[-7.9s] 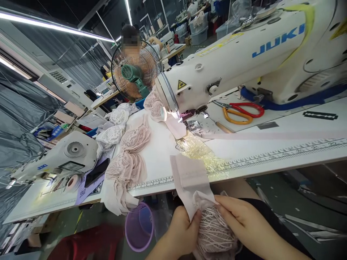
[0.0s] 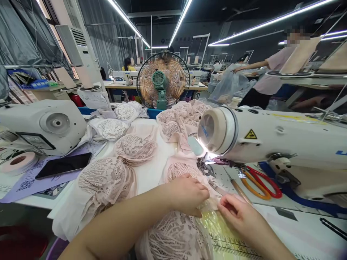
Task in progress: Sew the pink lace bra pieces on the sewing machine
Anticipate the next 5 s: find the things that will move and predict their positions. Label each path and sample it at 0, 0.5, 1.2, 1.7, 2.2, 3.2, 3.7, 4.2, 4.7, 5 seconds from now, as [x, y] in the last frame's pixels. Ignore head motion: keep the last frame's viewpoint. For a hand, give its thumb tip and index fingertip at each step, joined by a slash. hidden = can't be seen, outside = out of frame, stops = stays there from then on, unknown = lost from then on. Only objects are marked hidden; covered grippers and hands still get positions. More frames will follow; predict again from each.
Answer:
pink lace bra piece: [182, 215] [183, 211] [182, 205] [181, 198] [180, 192] [183, 189] [187, 195] [190, 197] [187, 189] [190, 194]
left hand: [200, 217]/[204, 198] [191, 201]/[204, 198] [196, 190]/[203, 191] [194, 179]/[198, 180] [191, 170]/[193, 168] [189, 171]/[191, 169] [187, 178]/[193, 176] [196, 180]/[193, 175] [190, 171]/[190, 167] [188, 182]/[193, 182]
right hand: [218, 203]/[224, 212] [215, 200]/[218, 209] [221, 202]/[206, 194] [216, 196]/[203, 177] [219, 197]/[206, 180] [207, 203]/[199, 199] [209, 204]/[199, 195] [215, 209]/[204, 202] [215, 206]/[205, 198] [214, 203]/[204, 196]

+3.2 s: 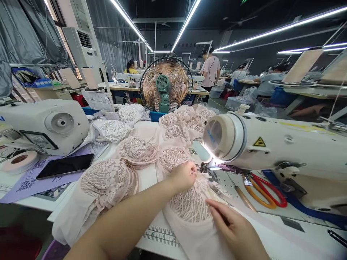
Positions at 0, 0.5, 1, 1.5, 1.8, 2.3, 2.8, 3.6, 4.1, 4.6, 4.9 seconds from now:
pink lace bra piece: [187, 194] [191, 200] [194, 202] [191, 194] [194, 199] [198, 208] [198, 204] [197, 204] [198, 198] [199, 191] [194, 182]
left hand: [193, 175]/[195, 173] [191, 183]/[197, 181] [201, 185]/[197, 180] [195, 175]/[194, 171] [192, 186]/[197, 187] [198, 193]/[199, 189] [200, 191]/[198, 187] [212, 183]/[199, 178] [201, 182]/[197, 175] [199, 215]/[189, 175] [190, 197]/[184, 167]
right hand: [212, 210]/[203, 205] [214, 210]/[203, 200] [220, 216]/[208, 208] [220, 213]/[209, 204] [219, 210]/[207, 202] [220, 203]/[208, 195] [221, 203]/[206, 192] [221, 199]/[209, 191] [217, 194]/[207, 188] [222, 202]/[209, 199] [215, 196]/[205, 187]

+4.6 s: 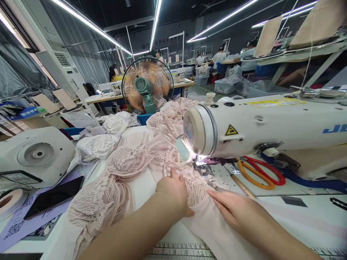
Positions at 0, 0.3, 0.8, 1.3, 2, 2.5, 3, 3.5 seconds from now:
pink lace bra piece: [194, 191] [188, 182] [185, 174] [183, 171] [183, 169] [177, 162] [177, 162] [174, 158]
left hand: [196, 219]/[182, 176] [185, 201]/[176, 169] [176, 180]/[177, 156] [176, 173]/[173, 148] [178, 163]/[179, 155] [212, 213]/[208, 200] [213, 229]/[206, 210] [202, 212]/[201, 199]
right hand: [218, 198]/[206, 197] [211, 193]/[201, 185] [209, 193]/[200, 180] [209, 194]/[202, 186] [210, 198]/[201, 192] [228, 222]/[215, 213] [228, 221]/[213, 208] [220, 207]/[207, 199]

